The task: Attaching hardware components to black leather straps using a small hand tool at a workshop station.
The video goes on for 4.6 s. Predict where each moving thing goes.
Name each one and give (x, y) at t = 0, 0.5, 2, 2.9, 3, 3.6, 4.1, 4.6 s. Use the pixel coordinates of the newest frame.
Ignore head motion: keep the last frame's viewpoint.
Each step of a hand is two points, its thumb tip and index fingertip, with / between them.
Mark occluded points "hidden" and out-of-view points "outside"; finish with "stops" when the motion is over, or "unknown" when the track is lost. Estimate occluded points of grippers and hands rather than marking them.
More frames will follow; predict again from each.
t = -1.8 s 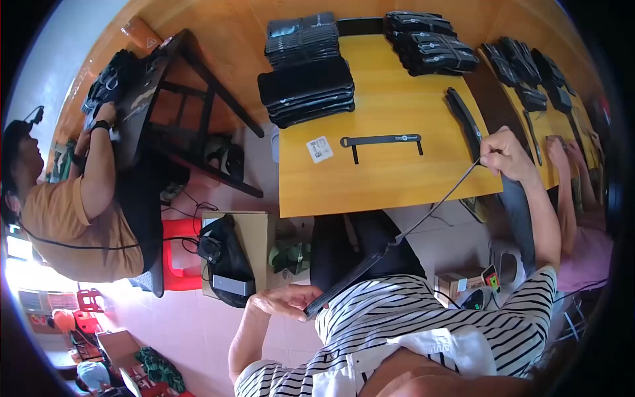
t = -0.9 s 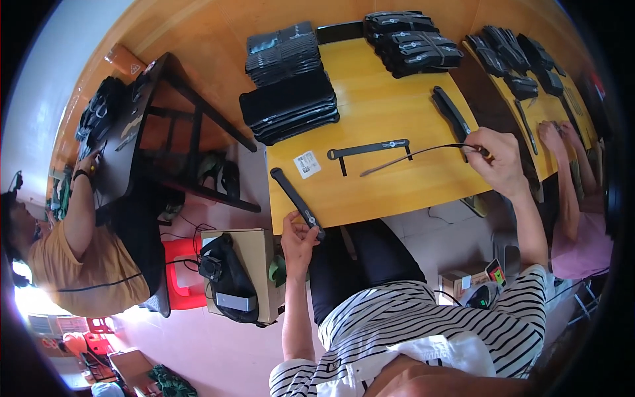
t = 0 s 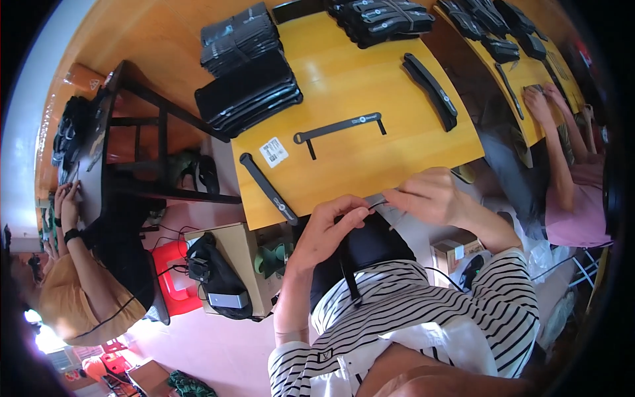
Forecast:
small yellow-handled pick tool: (427, 159) (409, 176) (393, 116) stops
black strap with white logo: (371, 207) (354, 206) (340, 128) stops
left hand: (364, 212)/(366, 202) (366, 207)/(362, 203) (298, 138)/(298, 143) stops
right hand: (397, 202)/(391, 195) (390, 185)/(391, 184) (383, 120)/(385, 122) stops

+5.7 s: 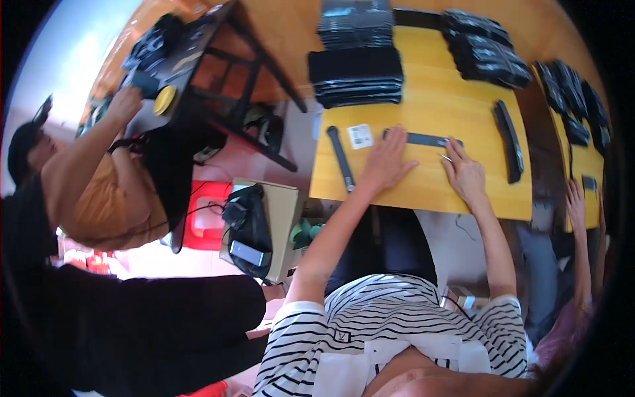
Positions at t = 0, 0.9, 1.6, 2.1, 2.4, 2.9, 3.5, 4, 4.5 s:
small yellow-handled pick tool: (449, 160) (418, 212) (415, 220) (405, 223) (405, 221) (399, 213) (393, 204) stops
stack of black logo straps: (340, 159) (334, 166) (348, 186) (344, 188) (340, 188) (336, 212) (377, 248) (386, 248) (364, 233)
left hand: (414, 162)/(402, 131) (360, 181)/(353, 178) (365, 195)/(374, 188) (364, 195)/(371, 188) (373, 198)/(372, 189) (388, 206)/(376, 190) (385, 204)/(383, 195) (388, 202)/(389, 192) (382, 202)/(385, 191)
right hand: (444, 161)/(448, 143) (402, 210)/(401, 198) (411, 201)/(400, 195) (405, 227)/(397, 198) (407, 223)/(397, 197) (406, 216)/(395, 193) (399, 204)/(393, 179) stops

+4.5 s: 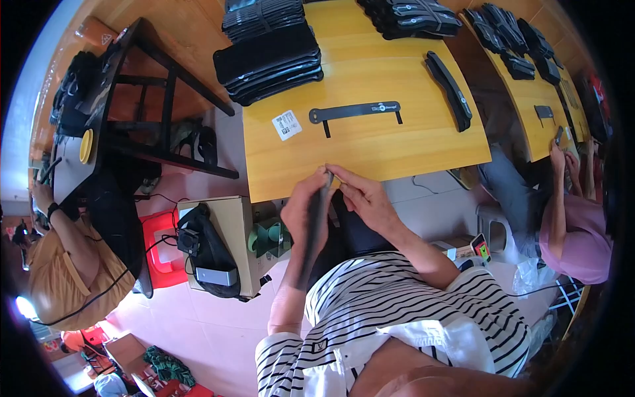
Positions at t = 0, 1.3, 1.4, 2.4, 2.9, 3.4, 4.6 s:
small yellow-handled pick tool: (341, 183) (355, 192) (355, 194) (356, 196) (370, 211) (376, 216) (398, 207)
stack of black logo straps: (316, 228) (291, 172) (291, 170) (299, 172) (321, 166) (340, 180) (363, 204)
left hand: (327, 189)/(326, 177) (310, 179)/(315, 170) (311, 179)/(317, 171) (332, 195)/(332, 179) (350, 213)/(350, 197) (363, 227)/(368, 205) (366, 254)/(378, 228)
right hand: (344, 186)/(332, 166) (353, 193)/(338, 179) (354, 195)/(339, 180) (353, 198)/(337, 189) (354, 223)/(357, 212) (367, 233)/(376, 232) (393, 222)/(400, 216)

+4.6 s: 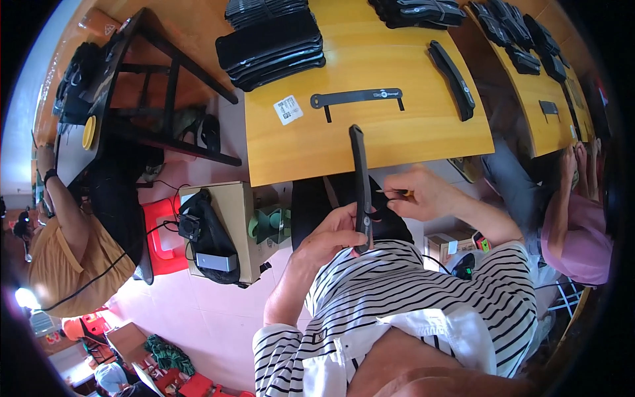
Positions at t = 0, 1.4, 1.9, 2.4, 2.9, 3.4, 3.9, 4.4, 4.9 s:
small yellow-handled pick tool: (399, 193) (487, 52) (516, 65) (489, 122) (447, 138) (426, 106) (416, 95) stops
stack of black logo straps: (362, 187) (359, 239) (273, 148) (280, 136) (279, 121) stops
black strap with white logo: hidden (449, 28) (451, 46) (434, 131) (389, 157) (365, 108) (359, 101) stops
left hand: (365, 239)/(378, 214) (330, 269)/(348, 265) (282, 166)/(281, 153) (290, 152)/(275, 134) (351, 177)/(353, 174) (314, 113)/(315, 115) (313, 104)/(312, 106) stops
right hand: (393, 208)/(401, 202) (494, 25)/(499, 42) (493, 54)/(485, 45) (472, 136)/(459, 121) (426, 150)/(423, 139) (408, 104)/(406, 107) (401, 100)/(402, 98) stops

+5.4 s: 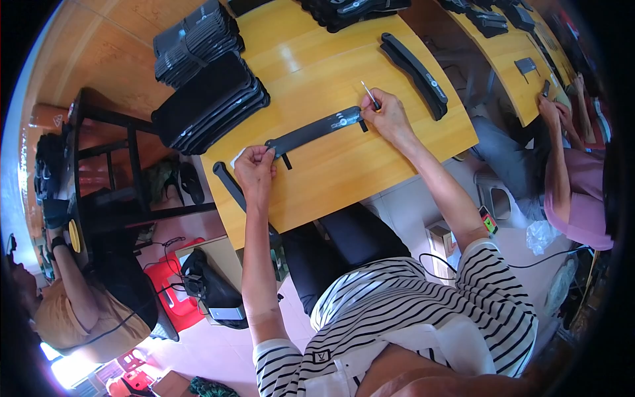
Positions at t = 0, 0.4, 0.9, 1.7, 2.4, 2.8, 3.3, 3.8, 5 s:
small yellow-handled pick tool: (375, 103) (376, 103) (375, 102) (372, 102) (386, 105) (335, 220) (323, 231) (308, 238) (312, 238)
stack of black logo straps: (234, 190) (234, 190) (234, 190) (234, 190) (243, 206) (255, 213) (250, 231) (220, 249) (215, 259)
left hand: (271, 148)/(269, 150) (271, 148)/(269, 150) (272, 148)/(269, 150) (272, 149)/(266, 150) (237, 187)/(230, 191) (273, 212)/(266, 206) (279, 229)/(283, 216) (264, 229)/(261, 219) (267, 235)/(258, 224)
right hand: (363, 113)/(366, 109) (364, 111)/(366, 109) (364, 111)/(367, 110) (365, 110)/(366, 108) (373, 114)/(374, 115) (318, 227)/(317, 216) (305, 240)/(300, 227) (314, 237)/(292, 225) (317, 237)/(290, 225)

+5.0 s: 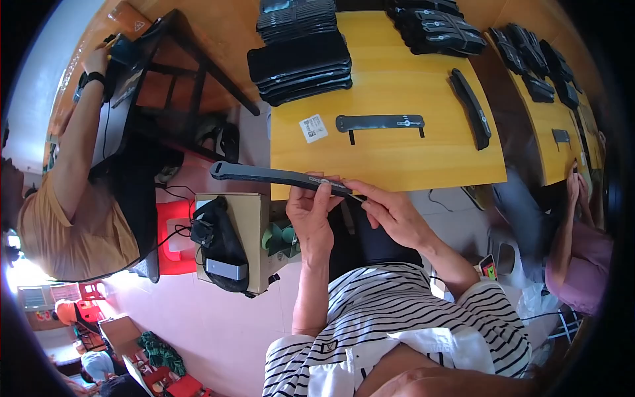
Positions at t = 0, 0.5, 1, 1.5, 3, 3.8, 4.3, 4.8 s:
small yellow-handled pick tool: (363, 201) (365, 201) (360, 198) (354, 198) (358, 198) (361, 206) (363, 210) (390, 224)
stack of black logo straps: (282, 177) (283, 178) (332, 244) (334, 250) (276, 209) (321, 176) (324, 176) (337, 182)
left hand: (326, 184)/(319, 173) (333, 184)/(323, 174) (350, 198)/(340, 188) (353, 200)/(342, 191) (336, 202)/(327, 187) (324, 185)/(342, 184) (347, 206)/(349, 184) (358, 222)/(360, 200)
right hand: (367, 203)/(349, 183) (367, 205)/(352, 183) (365, 202)/(351, 178) (358, 202)/(345, 179) (361, 200)/(350, 182) (372, 206)/(352, 195) (369, 211)/(351, 201) (369, 236)/(376, 225)

